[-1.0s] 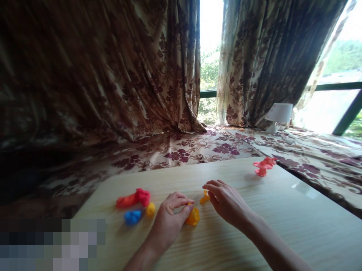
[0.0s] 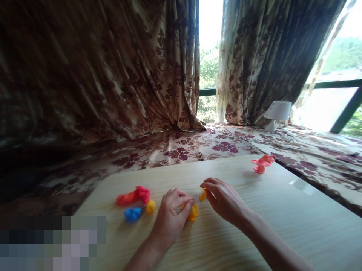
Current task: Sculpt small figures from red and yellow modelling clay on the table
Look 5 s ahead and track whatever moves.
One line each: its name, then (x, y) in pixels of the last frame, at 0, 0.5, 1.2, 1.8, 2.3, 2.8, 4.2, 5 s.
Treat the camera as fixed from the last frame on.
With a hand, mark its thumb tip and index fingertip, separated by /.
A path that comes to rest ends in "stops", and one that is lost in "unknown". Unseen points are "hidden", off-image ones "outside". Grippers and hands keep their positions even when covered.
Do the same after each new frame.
yellow clay flower figure: (192, 212) (193, 208) (189, 210) (189, 212) (190, 211) (187, 211) (188, 211) (193, 197)
left hand: (192, 201)/(196, 202) (191, 205)/(196, 197) (193, 215)/(197, 207) (185, 209)/(187, 209) (185, 205)/(187, 204) (181, 192)/(187, 199) (189, 210)/(195, 201) (188, 202)/(190, 197)
right hand: (208, 190)/(200, 190) (205, 187)/(197, 186) (189, 200)/(188, 208) (191, 206)/(185, 202) (191, 207)/(185, 201) (190, 210)/(188, 211) (201, 202)/(190, 206) (198, 185)/(202, 201)

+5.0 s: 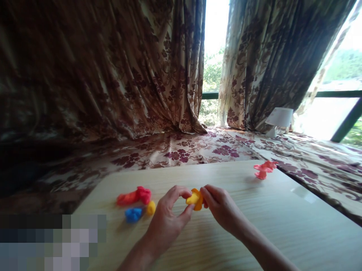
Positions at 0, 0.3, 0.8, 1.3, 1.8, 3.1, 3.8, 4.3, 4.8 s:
yellow clay flower figure: (196, 199) (198, 201) (193, 198) (195, 201) (198, 203) (193, 211) (192, 213) (194, 213) (195, 213)
left hand: (190, 205)/(192, 199) (192, 206)/(195, 201) (190, 202)/(190, 198) (193, 206)/(197, 198) (195, 209)/(199, 200) (194, 216)/(192, 210) (186, 209)/(195, 209) (186, 207)/(191, 204) (194, 209)/(196, 206)
right hand: (201, 188)/(204, 205) (201, 187)/(204, 202) (198, 191)/(200, 205) (199, 190)/(203, 205) (201, 189)/(205, 204) (204, 191)/(203, 201) (195, 206)/(191, 209) (195, 203)/(192, 208) (208, 196)/(200, 200)

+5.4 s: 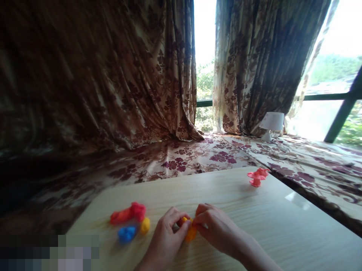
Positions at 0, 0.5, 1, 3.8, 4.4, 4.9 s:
left hand: (189, 220)/(194, 219) (189, 233)/(195, 219) (189, 232)/(195, 230) (193, 232)/(193, 226) (193, 233)/(191, 232) (191, 235)/(194, 230)
right hand: (200, 226)/(193, 233) (203, 218)/(196, 224) (202, 217)/(196, 223) (203, 217)/(198, 223) (202, 219)/(199, 226) (200, 219)/(197, 227)

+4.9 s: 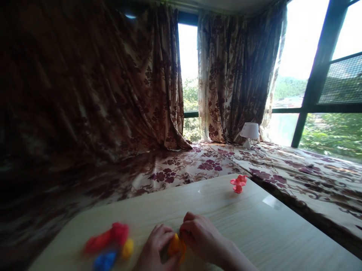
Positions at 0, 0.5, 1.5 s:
yellow clay flower figure: (176, 248) (176, 248) (177, 224)
left hand: (177, 251)/(181, 246) (177, 255)/(182, 247) (163, 226)/(166, 216)
right hand: (187, 232)/(184, 241) (179, 227)/(174, 235) (183, 223)/(177, 219)

